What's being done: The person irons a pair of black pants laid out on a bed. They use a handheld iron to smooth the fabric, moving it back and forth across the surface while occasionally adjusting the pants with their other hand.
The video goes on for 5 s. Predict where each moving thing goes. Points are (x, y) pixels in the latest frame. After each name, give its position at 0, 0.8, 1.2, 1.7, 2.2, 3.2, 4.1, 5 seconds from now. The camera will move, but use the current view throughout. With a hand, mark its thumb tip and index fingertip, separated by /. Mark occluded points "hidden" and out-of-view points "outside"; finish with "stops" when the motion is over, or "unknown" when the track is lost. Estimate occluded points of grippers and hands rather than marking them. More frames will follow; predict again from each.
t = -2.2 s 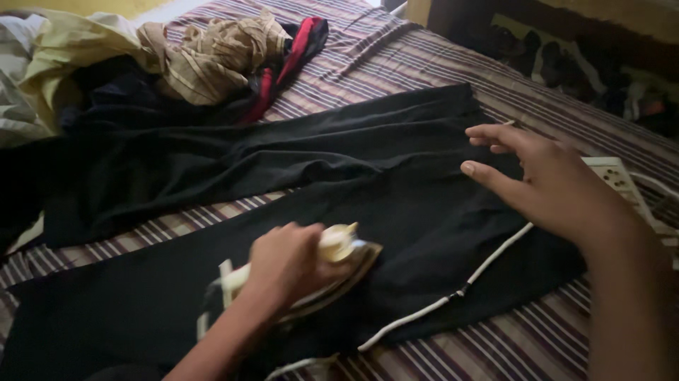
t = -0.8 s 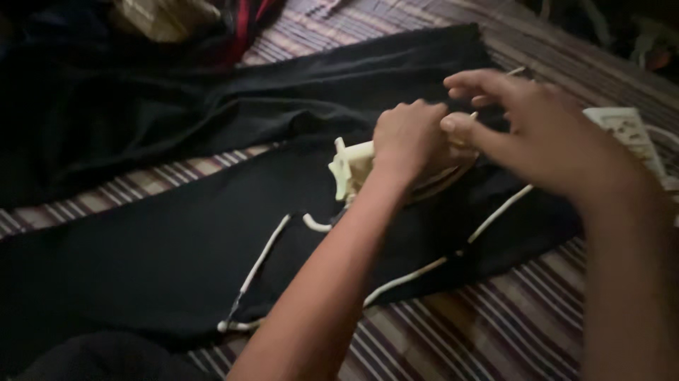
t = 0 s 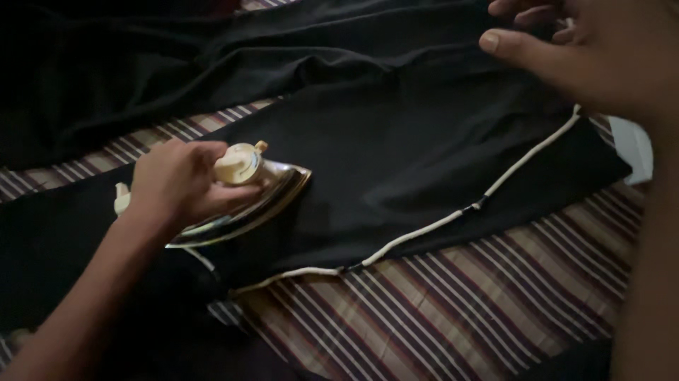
cream and chrome corded iron: (217, 201) (387, 127) (275, 170) (199, 191) (377, 139) (204, 202) (251, 222) (230, 240)
left hand: (263, 189)/(229, 176) (453, 116)/(411, 93) (316, 164)/(281, 138) (247, 160)/(215, 154) (448, 133)/(404, 99) (244, 205)/(207, 172) (296, 239)/(268, 205) (288, 259)/(290, 224)
right hand: (487, 44)/(505, 3) (474, 60)/(485, 11) (513, 30)/(528, 27) (492, 43)/(503, 54) (503, 47)/(513, 37) (438, 136)/(437, 89) (434, 164)/(430, 86) (419, 208)/(411, 126)

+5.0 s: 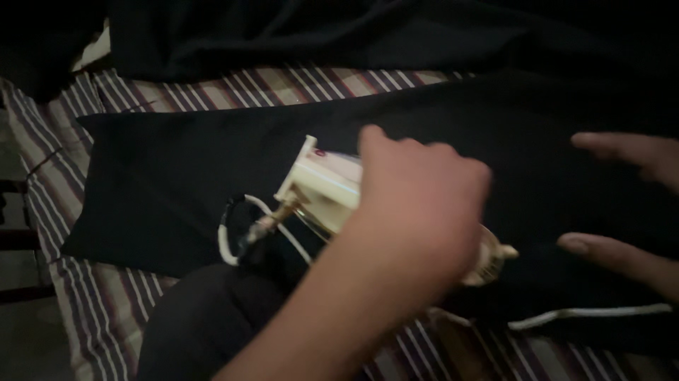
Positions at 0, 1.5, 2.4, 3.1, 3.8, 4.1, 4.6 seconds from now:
cream and chrome corded iron: (382, 212) (320, 148) (367, 130) (380, 104) (530, 190) (405, 128) (617, 178)
left hand: (455, 256)/(456, 216) (341, 160)/(347, 100) (404, 147)/(411, 93) (370, 70)/(377, 38) (518, 147)/(544, 126) (381, 109)/(397, 70) (564, 167)/(603, 128)
right hand: (564, 237)/(593, 142) (551, 253)/(583, 161) (625, 238)/(620, 149) (648, 188)/(659, 120) (661, 171)/(668, 118) (675, 150)/(678, 106) (639, 173)/(667, 103)

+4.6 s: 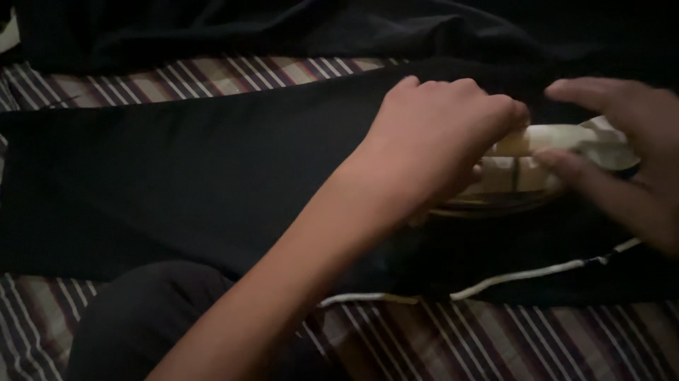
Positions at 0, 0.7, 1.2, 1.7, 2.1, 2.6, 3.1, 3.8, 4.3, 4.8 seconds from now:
cream and chrome corded iron: (520, 167) (413, 160) (518, 153) (523, 156) (526, 154) (329, 159) (461, 170) (456, 182) (292, 151) (454, 175)
left hand: (476, 160)/(503, 121) (342, 155)/(348, 113) (490, 138)/(495, 102) (474, 190)/(472, 122) (469, 186)/(477, 114) (321, 144)/(320, 120) (539, 158)/(481, 140) (538, 187)/(468, 170) (328, 145)/(296, 128) (535, 179)/(502, 134)
right hand: (542, 161)/(559, 95) (540, 165)/(545, 115) (548, 170)/(546, 102) (559, 159)/(552, 108) (547, 164)/(549, 109) (545, 150)/(566, 93) (554, 257)/(604, 147) (555, 257)/(603, 148) (549, 257)/(600, 146) (562, 259)/(613, 149)

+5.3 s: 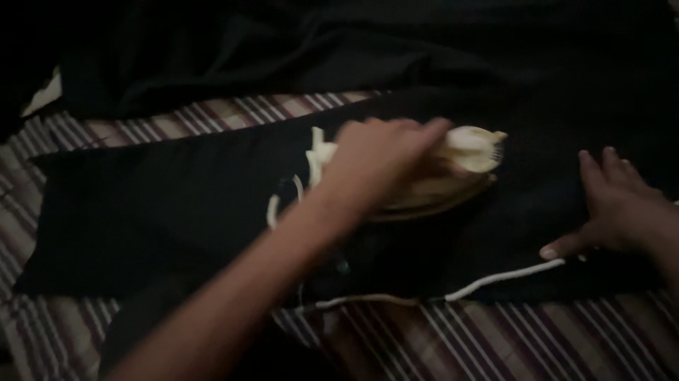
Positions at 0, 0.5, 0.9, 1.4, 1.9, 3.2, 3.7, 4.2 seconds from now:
cream and chrome corded iron: (408, 175) (204, 165) (328, 183) (483, 147) outside outside stops
black pants: (408, 108) (408, 108) (408, 108) (408, 108) (408, 108) (408, 108) (408, 108) (539, 101)
left hand: (449, 171)/(435, 135) (236, 166)/(210, 116) (371, 188)/(327, 163) (560, 145)/(508, 118) outside (659, 34)/outside (595, 56)/outside (577, 44)/(566, 16)
right hand: (554, 251)/(596, 157) (548, 246)/(584, 154) (498, 255)/(504, 235) outside outside outside (627, 182)/outside (605, 152)/(651, 166)

